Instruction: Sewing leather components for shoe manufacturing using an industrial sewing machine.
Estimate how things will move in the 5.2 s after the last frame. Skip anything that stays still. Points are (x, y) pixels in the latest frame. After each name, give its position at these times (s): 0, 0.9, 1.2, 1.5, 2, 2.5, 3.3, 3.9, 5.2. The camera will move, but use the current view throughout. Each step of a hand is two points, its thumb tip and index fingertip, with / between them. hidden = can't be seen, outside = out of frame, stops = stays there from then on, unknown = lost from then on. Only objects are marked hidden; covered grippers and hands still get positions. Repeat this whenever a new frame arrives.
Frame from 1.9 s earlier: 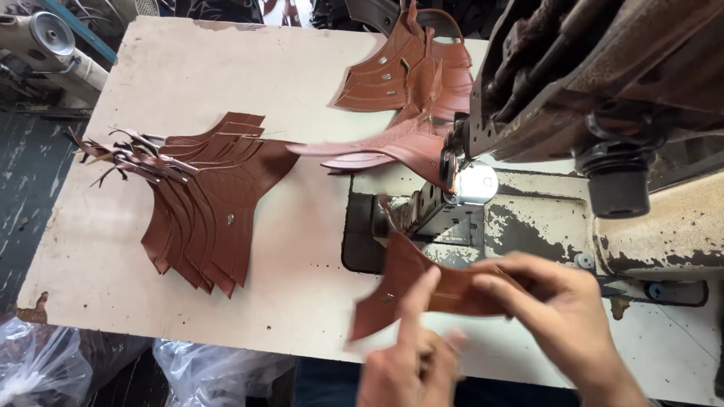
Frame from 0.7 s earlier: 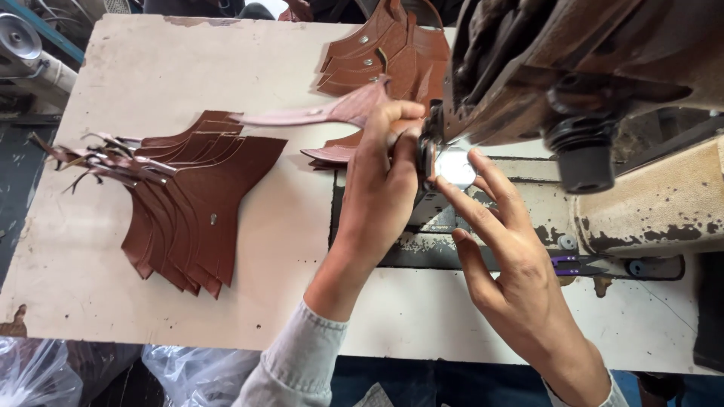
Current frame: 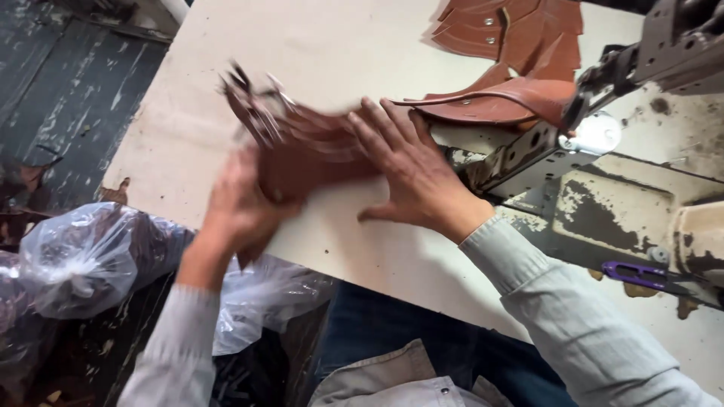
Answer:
stack of brown leather pieces: (308, 158) (564, 269) (562, 251) stops
brown leather shoe upper: hidden (513, 268) (514, 266) (463, 176) (506, 92) (521, 61) (531, 73) (531, 73) hidden
brown leather shoe upper: hidden hidden hidden hidden hidden hidden (502, 256) (531, 70) (546, 69)
left hand: (298, 208)/(261, 143) (517, 339)/(520, 283) (521, 335)/(520, 276) (563, 245)/(548, 175) (562, 142)/(572, 109) (567, 109)/(585, 80) (544, 312)/(532, 251) (582, 130)/(591, 97) (562, 234)/(551, 166)
right hand: (361, 218)/(354, 115) (556, 299)/(576, 262) (572, 302)/(579, 272) (606, 232)/(589, 200) (605, 208)/(604, 141) (610, 202)/(606, 128) (570, 290)/(565, 275) (605, 202)/(609, 136) (608, 218)/(588, 197)

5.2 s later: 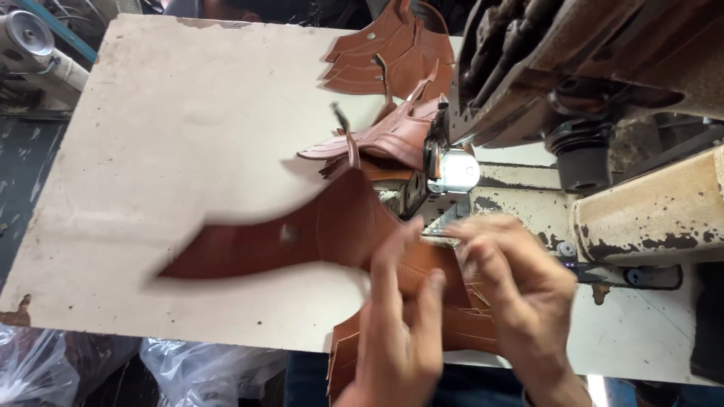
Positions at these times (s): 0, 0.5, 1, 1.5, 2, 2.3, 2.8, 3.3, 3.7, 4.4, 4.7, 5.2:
brown leather shoe upper: (345, 226) (366, 145) (364, 100) (391, 133) (391, 133) (391, 133) hidden hidden hidden hidden hidden hidden
brown leather shoe upper: hidden (421, 316) (421, 316) (447, 311) (365, 181) (362, 151) (364, 98) (364, 134) (364, 134) (364, 134) hidden hidden
brown leather shoe upper: hidden hidden hidden hidden hidden hidden hidden (423, 328) (420, 328) (352, 186) (358, 155) (369, 122)
left hand: (437, 280)/(412, 219) (421, 191)/(423, 161) (419, 134)/(430, 120) (423, 320)/(424, 292) (424, 229)/(418, 190) (419, 196)/(424, 169) (424, 136)/(430, 120) (421, 243)/(417, 201) (452, 382)/(456, 342) (427, 230)/(420, 189) (429, 198)/(430, 167) (423, 155)/(441, 138)
right hand: (477, 250)/(459, 233) (472, 243)/(446, 189) (456, 306)/(467, 249) (492, 324)/(480, 308) (490, 241)/(479, 195) (472, 245)/(450, 190) (472, 248)/(454, 195) (468, 339)/(465, 302) (465, 363)/(468, 308) (480, 234)/(475, 202) (470, 240)/(454, 194) (475, 244)/(447, 189)

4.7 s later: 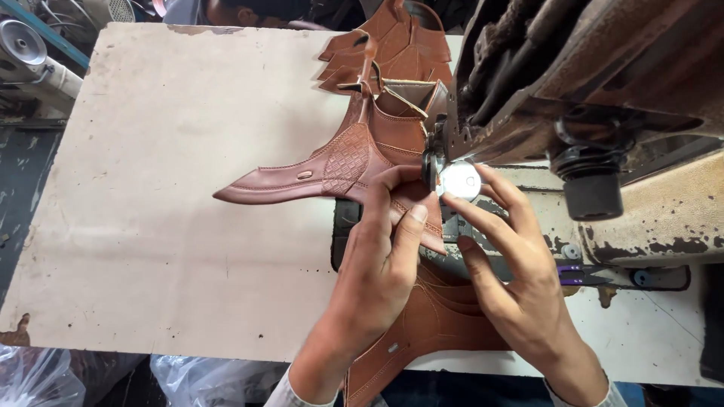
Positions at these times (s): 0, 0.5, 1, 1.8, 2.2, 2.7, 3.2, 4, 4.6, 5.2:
brown leather shoe upper: (345, 164) (356, 127) (373, 129) (373, 129) hidden hidden hidden hidden hidden hidden
brown leather shoe upper: hidden (429, 320) (435, 321) (355, 183) (362, 159) (366, 118) (388, 151) (388, 151) hidden hidden
brown leather shoe upper: hidden hidden hidden hidden hidden (441, 309) (439, 314) (358, 173) (366, 111) (385, 147)
left hand: (421, 205)/(421, 172) (414, 159)/(432, 141) (394, 184)/(390, 153) (421, 235)/(416, 193) (427, 207)/(425, 173) (424, 154)/(440, 136) (418, 206)/(401, 161) (415, 223)/(409, 188) (418, 154)/(425, 127) (439, 336)/(419, 291)
right hand: (466, 246)/(447, 200) (472, 250)/(440, 195) (494, 337)/(495, 304) (481, 247)/(465, 207) (476, 254)/(451, 201) (477, 267)/(464, 207) (500, 336)/(503, 300) (479, 250)/(462, 204) (475, 252)/(449, 201) (483, 320)/(483, 308)

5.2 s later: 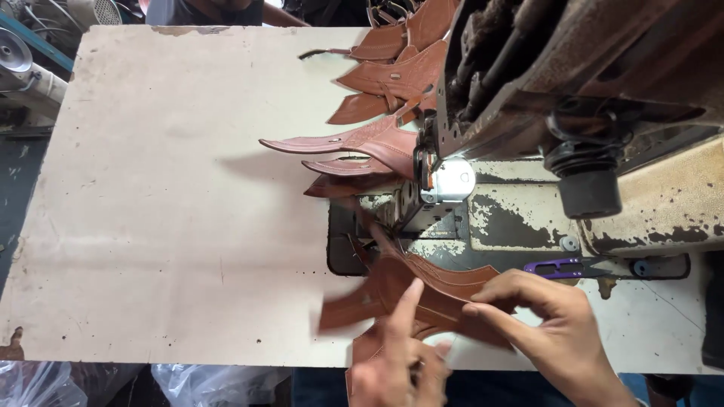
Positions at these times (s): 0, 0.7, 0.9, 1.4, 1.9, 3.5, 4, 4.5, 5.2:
brown leather shoe upper: (396, 292) (352, 153) (353, 135) (368, 123) (368, 123) hidden hidden hidden hidden
brown leather shoe upper: hidden hidden (428, 294) (428, 296) (328, 221) (385, 141) stops
brown leather shoe upper: hidden hidden hidden hidden hidden (453, 307) (449, 307) (420, 295) (373, 278)
left hand: (433, 332)/(411, 287) (411, 202)/(412, 174) (407, 181)/(411, 154) (390, 168)/(394, 141) (420, 271)/(402, 220) (419, 290)/(412, 264) (434, 328)/(435, 280) (410, 319)/(416, 279) (396, 359)/(403, 335)
right hand: (478, 314)/(478, 302) (464, 244)/(439, 195) (467, 243)/(447, 191) (486, 315)/(490, 292) (480, 251)/(472, 227) unknown

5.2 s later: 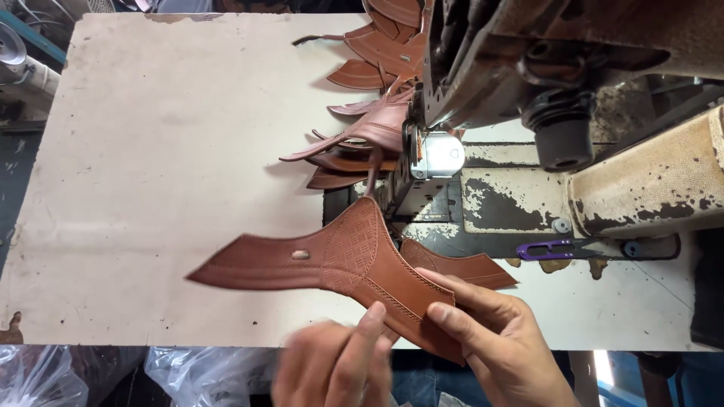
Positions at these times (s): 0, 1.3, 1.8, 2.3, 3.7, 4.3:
brown leather shoe upper: (356, 251) (342, 129) (359, 98) (373, 114) hidden hidden
brown leather shoe upper: (441, 266) (441, 266) (425, 280) (342, 201) (350, 122) hidden
left hand: (378, 329)/(384, 304) (396, 165)/(397, 140) (404, 125)/(402, 99) (425, 266)/(403, 213) (323, 370)/(320, 344) outside
right hand: (443, 313)/(425, 277) (446, 221)/(426, 163) (479, 301)/(492, 251) (456, 251)/(446, 235) (452, 389)/(443, 382) (347, 404)/outside

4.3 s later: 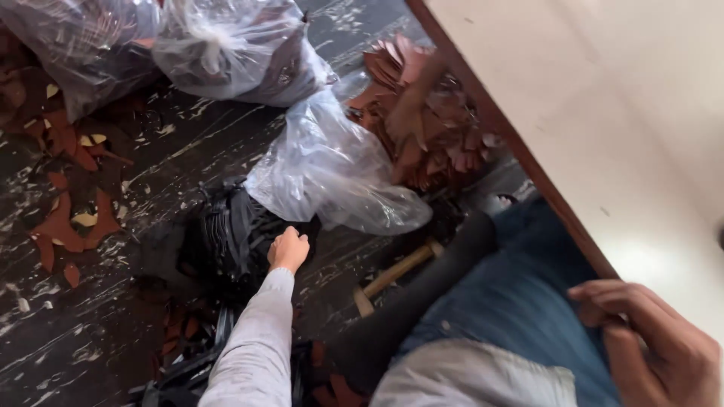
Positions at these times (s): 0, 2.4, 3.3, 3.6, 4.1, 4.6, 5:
purple thread snips: outside outside outside outside outside (682, 205) outside
left hand: (305, 235)/(297, 234) outside outside outside outside outside outside

